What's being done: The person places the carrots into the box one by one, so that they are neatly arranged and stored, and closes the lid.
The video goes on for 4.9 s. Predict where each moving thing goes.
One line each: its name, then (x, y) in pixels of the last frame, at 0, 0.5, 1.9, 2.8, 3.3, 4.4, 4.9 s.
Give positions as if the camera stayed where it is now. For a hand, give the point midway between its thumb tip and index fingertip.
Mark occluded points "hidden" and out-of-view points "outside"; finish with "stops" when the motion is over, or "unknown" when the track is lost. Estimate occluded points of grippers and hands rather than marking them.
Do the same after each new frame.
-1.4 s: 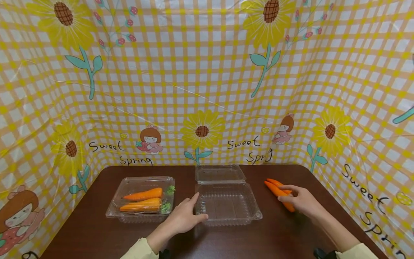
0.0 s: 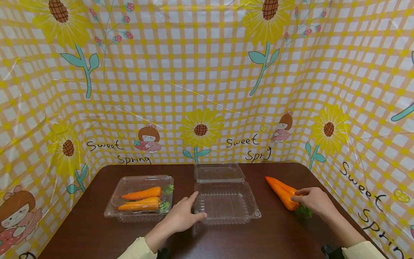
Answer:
orange carrot with green top: (283, 196) (281, 196) (275, 196) (276, 190) (270, 199) (277, 185) (277, 180)
right hand: (301, 194) (299, 198) (292, 203) (294, 197) (288, 209) (296, 192) (295, 185)

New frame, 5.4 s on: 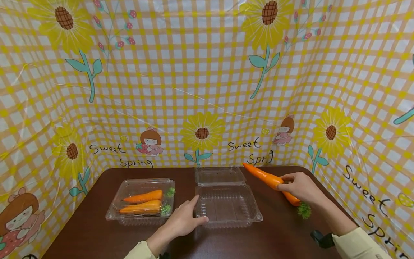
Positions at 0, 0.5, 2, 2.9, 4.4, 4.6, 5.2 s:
orange carrot with green top: (267, 178) (249, 179) (222, 197) stops
right hand: (286, 183) (270, 182) (244, 193) (245, 195) (279, 180) (286, 180) (298, 184)

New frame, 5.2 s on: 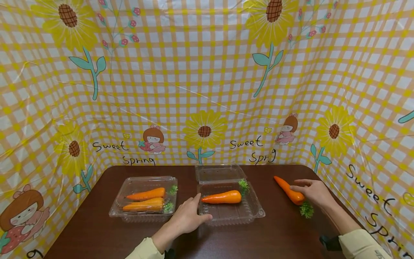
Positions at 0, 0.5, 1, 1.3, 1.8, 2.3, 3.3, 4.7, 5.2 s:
orange carrot with green top: (291, 192) (291, 192) (290, 192) (290, 193) (289, 190) (278, 183) (248, 184) (229, 208) (227, 207)
right hand: (301, 183) (305, 188) (304, 193) (304, 194) (303, 191) (293, 184) (264, 185) (246, 205) (246, 204)

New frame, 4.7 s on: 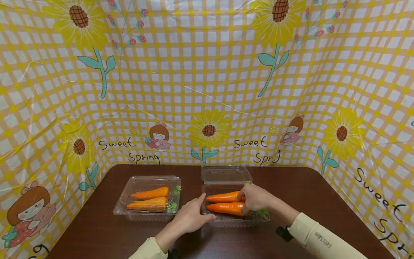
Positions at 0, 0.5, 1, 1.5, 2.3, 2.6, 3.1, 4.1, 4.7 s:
left hand: (222, 202) (220, 200) (218, 182) (217, 177) (218, 174) (215, 166) (214, 159) (215, 164) (214, 178)
right hand: (248, 206) (248, 205) (256, 178) (261, 176) (261, 175) (263, 170) (265, 164) (270, 163) (273, 175)

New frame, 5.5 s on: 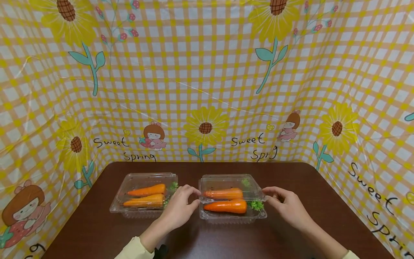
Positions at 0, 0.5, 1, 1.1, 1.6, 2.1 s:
left hand: (212, 197) (212, 206) (213, 208) (213, 210) (217, 215) (218, 217)
right hand: (272, 193) (275, 199) (271, 204) (271, 206) (274, 213) (272, 213)

